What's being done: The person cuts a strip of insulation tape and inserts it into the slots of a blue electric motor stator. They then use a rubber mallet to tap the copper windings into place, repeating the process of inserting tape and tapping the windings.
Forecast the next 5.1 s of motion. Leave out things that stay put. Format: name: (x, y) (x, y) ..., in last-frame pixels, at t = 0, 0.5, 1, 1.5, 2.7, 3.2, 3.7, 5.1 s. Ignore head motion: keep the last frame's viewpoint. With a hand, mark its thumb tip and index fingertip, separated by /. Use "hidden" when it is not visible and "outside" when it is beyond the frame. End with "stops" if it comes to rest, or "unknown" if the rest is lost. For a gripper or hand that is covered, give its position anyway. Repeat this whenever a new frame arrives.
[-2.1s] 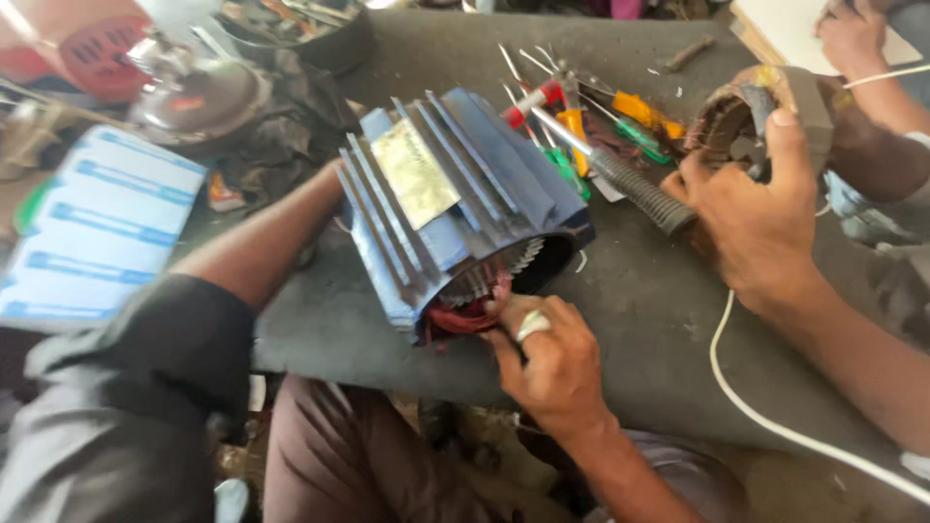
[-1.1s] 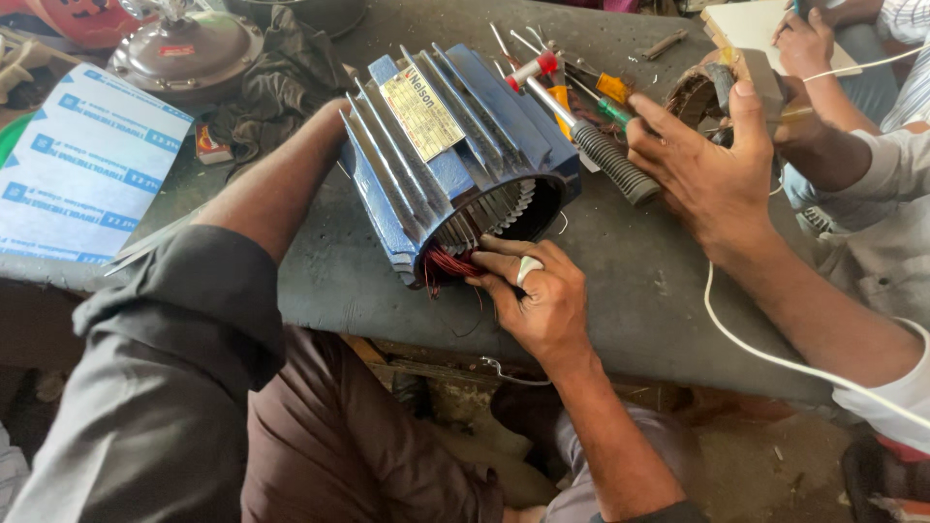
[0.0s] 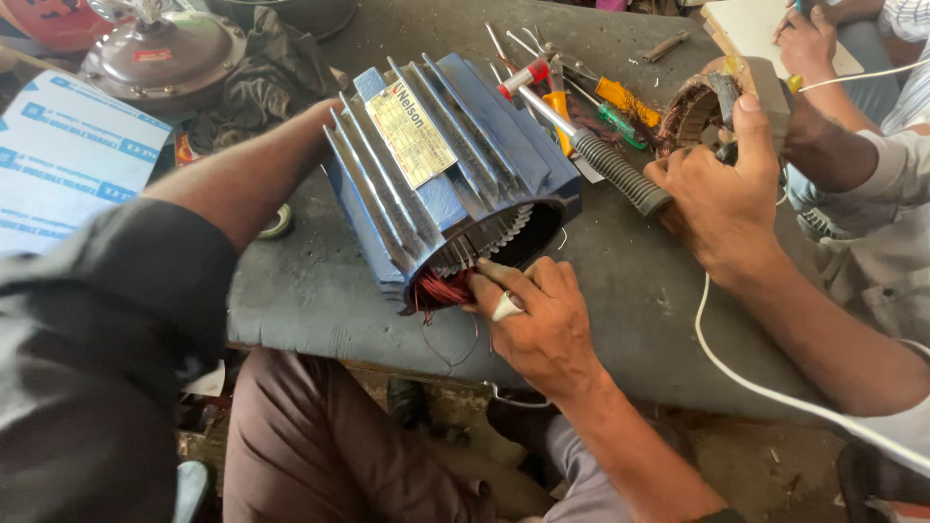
green-handled scissors: (270, 222) (270, 222) (270, 222) (270, 222) (209, 242) (89, 354) (57, 321) (71, 297)
white and blue insulation paper sheet: (73, 157) (73, 157) (73, 157) (73, 157) (31, 200) (41, 196) (56, 185) (97, 177)
left hand: (405, 106)/(413, 121) (401, 124)/(406, 138) (395, 137)/(397, 150) (404, 152)/(398, 160) (6, 265)/(3, 263) outside outside outside
right hand: (469, 306)/(473, 278) (466, 312)/(470, 279) (466, 315)/(473, 283) (454, 323)/(475, 273) (272, 271)/(279, 246) (104, 403)/(145, 401) (71, 366)/(96, 362) (45, 347)/(63, 341)

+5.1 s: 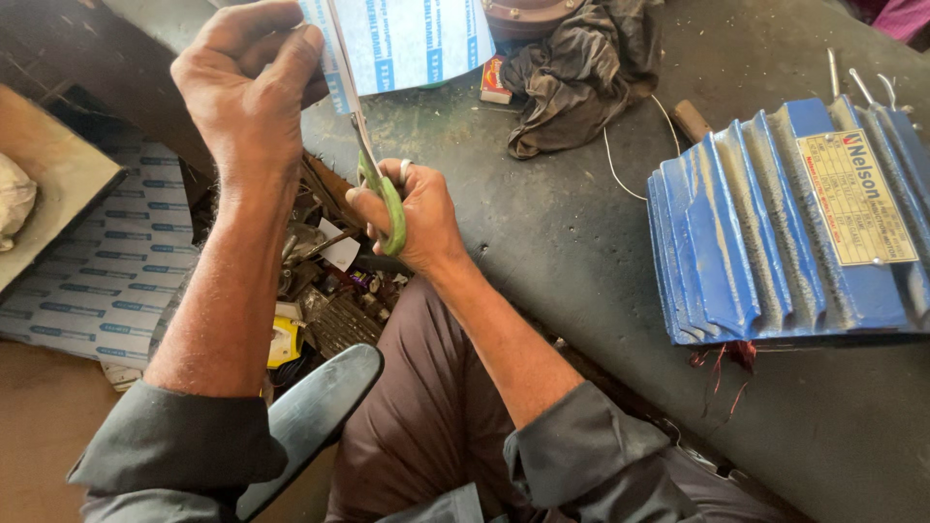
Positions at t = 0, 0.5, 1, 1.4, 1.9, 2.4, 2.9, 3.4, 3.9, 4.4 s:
blue electric motor stator: (799, 225) (799, 225) (799, 225) (799, 225) (799, 225) (799, 225) (681, 212) (671, 225) (682, 218) (678, 213)
green-handled scissors: (366, 148) (463, 156) (487, 134) stops
white and blue insulation paper sheet: (407, 39) (417, 65) stops
cut strip of insulation paper: hidden (285, 116) (482, 249) (636, 402) outside (844, 438) (812, 323) hidden hidden hidden
left hand: (307, 35)/(300, 16) (286, 124)/(218, 56) (485, 254)/(453, 230) (655, 429)/(658, 370) (725, 521)/outside (787, 360)/(839, 362) (680, 133)/(696, 123) (645, 123)/(645, 131) (664, 109)/(665, 121) (649, 101)/(655, 111)
right hand: (355, 190)/(361, 190) (468, 232)/(506, 173) (514, 281)/(522, 246) (673, 424)/(684, 411) outside (865, 476)/(885, 448) (809, 344)/(827, 341) (810, 325)/(819, 328) (814, 325)/(821, 320) (796, 326)/(801, 326)

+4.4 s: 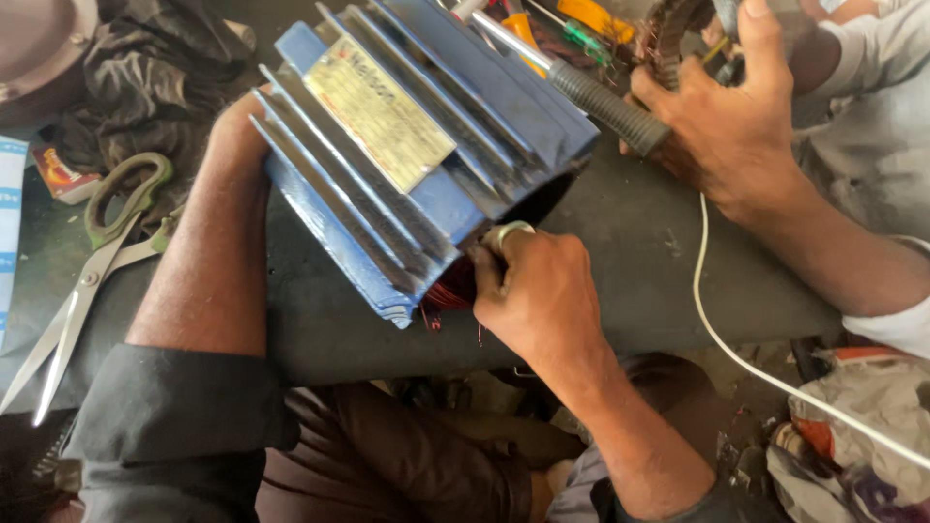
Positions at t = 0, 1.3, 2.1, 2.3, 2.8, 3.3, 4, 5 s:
blue electric motor stator: (421, 153) (406, 151) (394, 164) (407, 161) (397, 155) (396, 160) (415, 145) (341, 171)
left hand: (283, 90)/(302, 92) (298, 92)/(314, 94) (295, 75)/(318, 75) (282, 87)/(303, 87) (279, 86)/(297, 89) (298, 76)/(311, 83) (271, 32)/(315, 63) (98, 223)/(196, 209)
right hand: (481, 258)/(488, 252) (520, 272)/(481, 239) (527, 282)/(480, 247) (536, 273)/(480, 235) (535, 253)/(488, 237) (515, 266)/(482, 239) (626, 195)/(634, 178) (606, 431)/(601, 411)

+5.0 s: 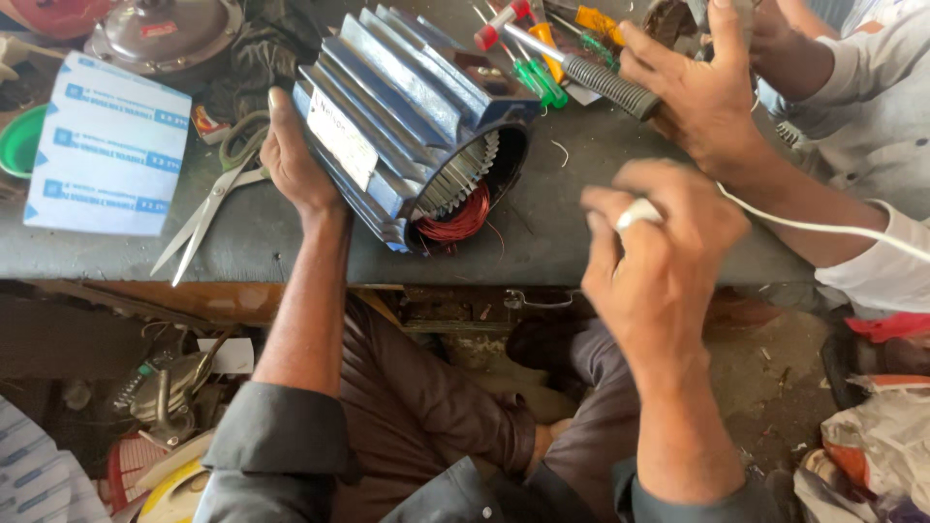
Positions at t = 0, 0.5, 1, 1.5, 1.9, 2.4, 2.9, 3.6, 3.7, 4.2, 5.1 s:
blue electric motor stator: (411, 128) (400, 147) (415, 134) (473, 148) (466, 138) (501, 130) (496, 140) (493, 137) (486, 136) (490, 139) (496, 139)
left hand: (269, 105)/(321, 115) (298, 213)/(318, 196) (529, 274)/(428, 222) (417, 215)/(338, 134) (426, 191)/(355, 137) (437, 197)/(435, 134) (384, 202)/(360, 151) (393, 206)/(368, 172) (391, 204)/(362, 173) (419, 255)/(432, 230) (440, 258)/(438, 238)
right hand: (577, 232)/(572, 211) (553, 171)/(548, 155) (524, 60)/(501, 59) (538, 98)/(532, 105) outside/(666, 49) (724, 7)/(684, 68) (737, 13)/(693, 73) (737, 15)/(680, 80) (732, 15)/(665, 69) (746, 6)/(688, 17) (745, 39)/(700, 91)

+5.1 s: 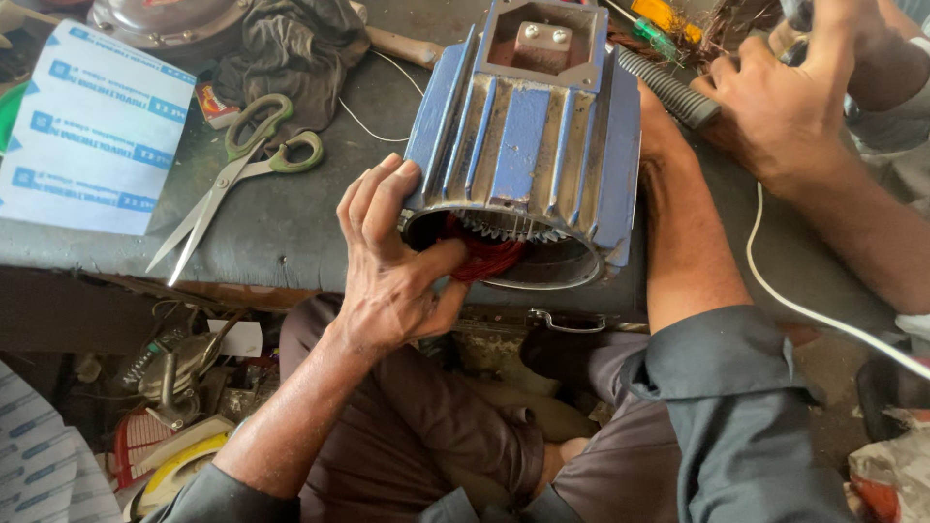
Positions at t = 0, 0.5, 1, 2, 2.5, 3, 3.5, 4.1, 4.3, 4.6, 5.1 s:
blue electric motor stator: (523, 138) (517, 137) (516, 141) (585, 153) (587, 141) (541, 145) stops
left hand: (456, 282)/(454, 261) (456, 260)/(419, 267) (460, 273)/(443, 266) (453, 270)/(456, 261) (446, 264)/(462, 276) (446, 292)/(448, 267) (450, 270)/(467, 247) (450, 268)/(472, 259) (447, 265)/(474, 255) (448, 264)/(475, 254) (477, 291)/(481, 243)
right hand: (826, 31)/(764, 91) (831, 28)/(767, 84) (814, 27)/(755, 79) (653, 76)/(625, 106) (625, 91)/(605, 107) (636, 69)/(618, 72) (566, 315)/(569, 297) (496, 278)/(503, 254) (497, 273)/(502, 251) (503, 271)/(504, 249) (468, 269)/(488, 254)

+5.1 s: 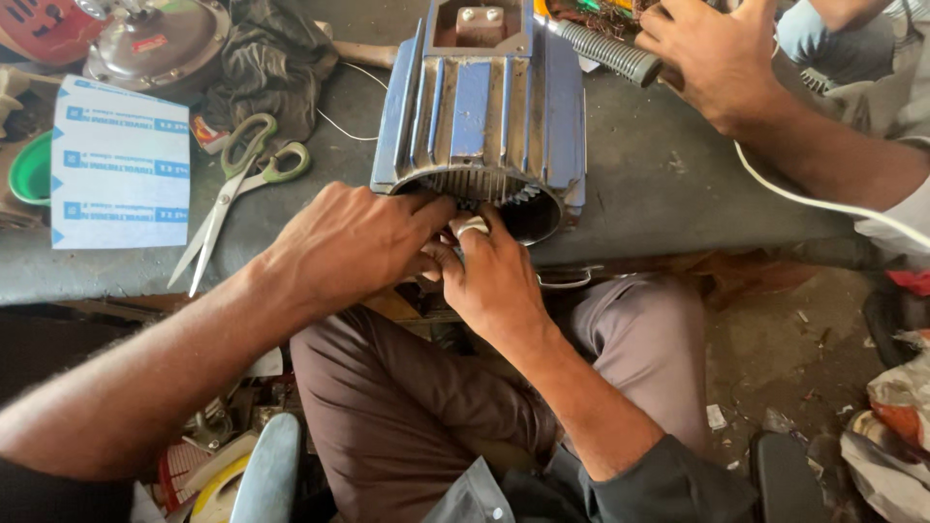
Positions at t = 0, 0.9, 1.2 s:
left hand: (437, 258)/(434, 214) (419, 239)/(423, 213) (421, 249)/(421, 231)
right hand: (434, 244)/(452, 228) (452, 246)/(461, 240) (462, 246)/(464, 242)

